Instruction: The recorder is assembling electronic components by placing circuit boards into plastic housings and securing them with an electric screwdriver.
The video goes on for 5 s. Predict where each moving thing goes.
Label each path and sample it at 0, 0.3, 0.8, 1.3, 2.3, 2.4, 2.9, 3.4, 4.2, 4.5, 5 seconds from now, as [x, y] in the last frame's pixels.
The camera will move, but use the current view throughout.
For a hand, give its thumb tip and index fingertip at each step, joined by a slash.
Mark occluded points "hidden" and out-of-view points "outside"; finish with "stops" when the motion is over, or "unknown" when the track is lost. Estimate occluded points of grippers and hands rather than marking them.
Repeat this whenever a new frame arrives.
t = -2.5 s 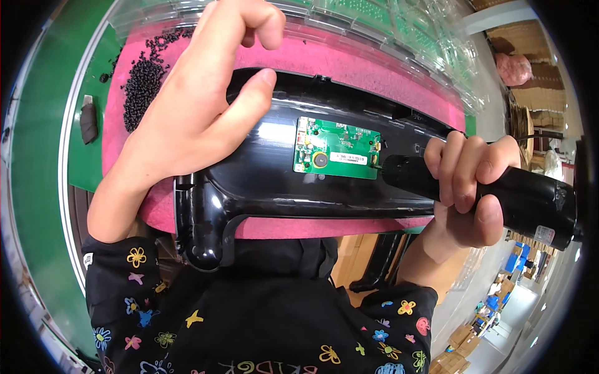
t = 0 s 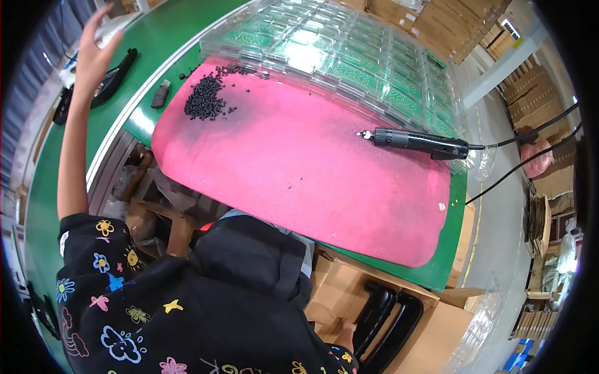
black plastic housing: [372, 316] [357, 309] [333, 287] [336, 276] [348, 214] [339, 205] [329, 202] [322, 216] [325, 200] stops
green circuit board: hidden hidden hidden hidden [444, 39] [444, 39] [444, 39] [441, 57] [412, 44] [358, 80] [329, 145]
left hand: [120, 28]/[111, 5] [131, 42]/[109, 5] [135, 56]/[104, 10] unknown
right hand: [345, 317]/[355, 324] [331, 317]/[340, 318] [316, 297]/[318, 299] [419, 153]/[421, 155] [340, 259]/[360, 244] [331, 233]/[356, 206] unknown

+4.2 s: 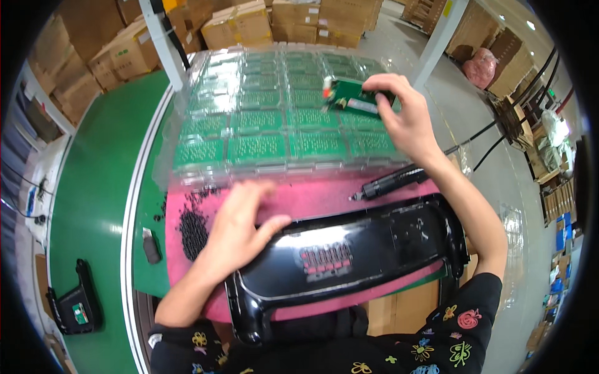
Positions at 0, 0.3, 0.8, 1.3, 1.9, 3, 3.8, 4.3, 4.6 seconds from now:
black electric screwdriver: [398, 180] [398, 180] [398, 180] [398, 180] [398, 180] [398, 180] [408, 166] [400, 165] [396, 165]
green circuit board: [358, 97] [338, 209] [336, 262] [329, 278] [322, 250] stops
left hand: [282, 220]/[273, 189] [294, 220]/[293, 181] [303, 275]/[305, 232] [294, 292]/[302, 256] [288, 272]/[290, 236] [289, 272]/[290, 237] [215, 197]/[218, 191] [230, 202]/[233, 194] [227, 199]/[230, 191]
right hand: [380, 98]/[370, 88] [378, 188]/[363, 177] [385, 234]/[383, 231] [366, 298]/[369, 259] [356, 262]/[356, 230] [358, 265]/[357, 229] [430, 158]/[432, 142] [402, 155]/[408, 126] [395, 157]/[392, 129]

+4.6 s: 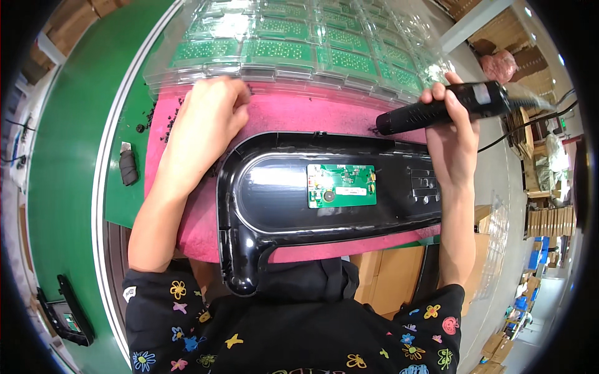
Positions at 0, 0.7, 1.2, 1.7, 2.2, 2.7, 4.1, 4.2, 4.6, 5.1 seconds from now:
black electric screwdriver: [442, 108] [455, 198] [456, 205] [459, 171] [451, 162] [454, 168] [439, 184] [442, 181] [428, 161] [418, 139]
left hand: [234, 111]/[238, 102] [321, 180]/[323, 166] [325, 178]/[325, 168] [313, 174]/[325, 166] [284, 184]/[316, 178] [284, 178]/[315, 174] [312, 169]/[322, 156] [306, 156]/[312, 147] [316, 145]/[300, 144] [300, 159]/[308, 145]
right hand: [450, 96]/[444, 71] [530, 252]/[526, 197] [514, 272]/[518, 209] [484, 172]/[471, 141] [472, 164]/[452, 135] [462, 178]/[453, 145] [507, 224]/[497, 161] [492, 211]/[478, 149] [431, 158]/[416, 121] [387, 162]/[365, 115]

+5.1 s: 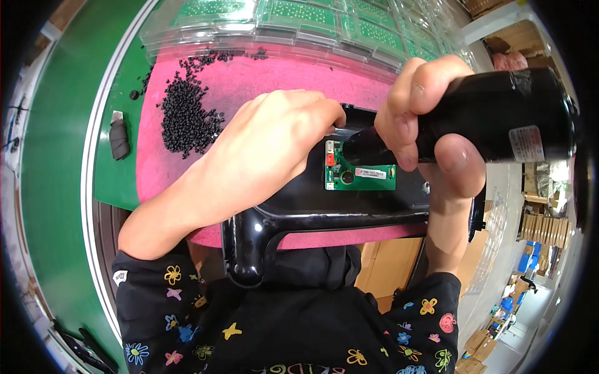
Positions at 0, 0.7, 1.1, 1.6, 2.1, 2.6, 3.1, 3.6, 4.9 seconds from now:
black electric screwdriver: [454, 126] [468, 175] [469, 194] [458, 195] [452, 183] [457, 176] [472, 187] [478, 198] [485, 200]
left hand: [317, 133]/[328, 118] [332, 153]/[331, 139] [337, 167]/[347, 156] [337, 161]/[339, 150] [329, 160]/[339, 148] [326, 181]/[344, 159] [343, 173]/[356, 159] [327, 152]/[325, 139] [330, 196]/[358, 151]
right hand: [444, 149]/[412, 90] [549, 252]/[554, 184] [529, 278]/[545, 221] [503, 241]/[499, 178] [441, 273]/[431, 175] [454, 232]/[436, 161] [564, 222]/[553, 181] [553, 280]/[561, 233] [542, 231]/[536, 188]

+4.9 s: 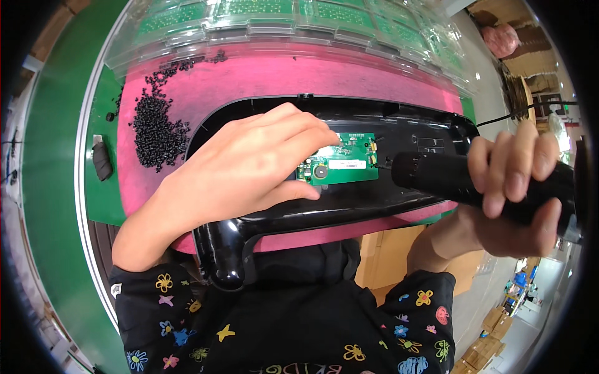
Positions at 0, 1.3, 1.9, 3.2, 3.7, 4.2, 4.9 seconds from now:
black plastic housing: [335, 164] [335, 175] [197, 54] [48, 218] stops
black electric screwdriver: [482, 182] [455, 97] [431, 90] stops
green circuit board: [339, 158] [339, 158] [150, 131] [61, 292] stops
clear plastic tray: [295, 19] [295, 19] hidden outside hidden hidden [465, 292]
left hand: [305, 193]/[328, 142] [267, 127]/[266, 109] [53, 196]/[47, 181] [189, 270]/[156, 209] [198, 205]/[173, 201] [325, 273]/[328, 272] [351, 221]/[350, 223]
right hand: [550, 221]/[540, 167] [504, 99]/[493, 93] [504, 284]/[514, 268] [410, 55]/[422, 42] unknown

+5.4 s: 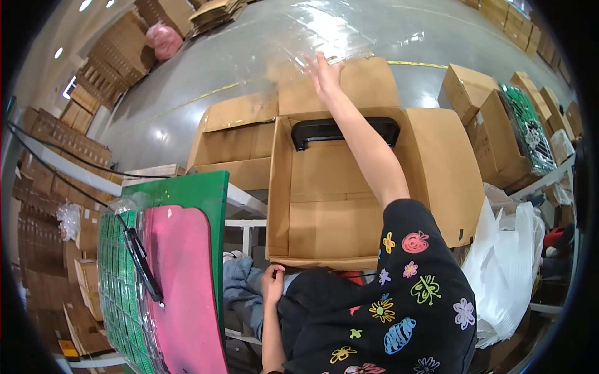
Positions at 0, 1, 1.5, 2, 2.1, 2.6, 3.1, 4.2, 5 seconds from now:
black plastic housing: [339, 130] [334, 129] [340, 186] [366, 116] [360, 85] [205, 292] [187, 326] [200, 312] [200, 312]
green circuit board: [129, 270] [129, 270] [129, 270] [129, 270] [129, 270] [129, 270] [140, 288] [133, 299] [208, 325]
clear plastic tray: [318, 42] [314, 60] [314, 60] [314, 60] [314, 60] hidden hidden hidden hidden
left hand: [280, 270]/[282, 270] [280, 271]/[283, 270] [281, 272]/[283, 269] [283, 271]/[285, 267] [285, 277]/[286, 273] [191, 357]/[162, 345] [174, 331]/[170, 334] [160, 345]/[141, 343] [206, 356]/[177, 341]
right hand: [320, 53]/[327, 54] [355, 130]/[352, 111] [363, 186]/[361, 179] [393, 107]/[388, 99] [385, 73]/[384, 64] [169, 244]/[169, 248] [133, 294]/[126, 292] [124, 305]/[120, 309] [186, 312]/[178, 312]

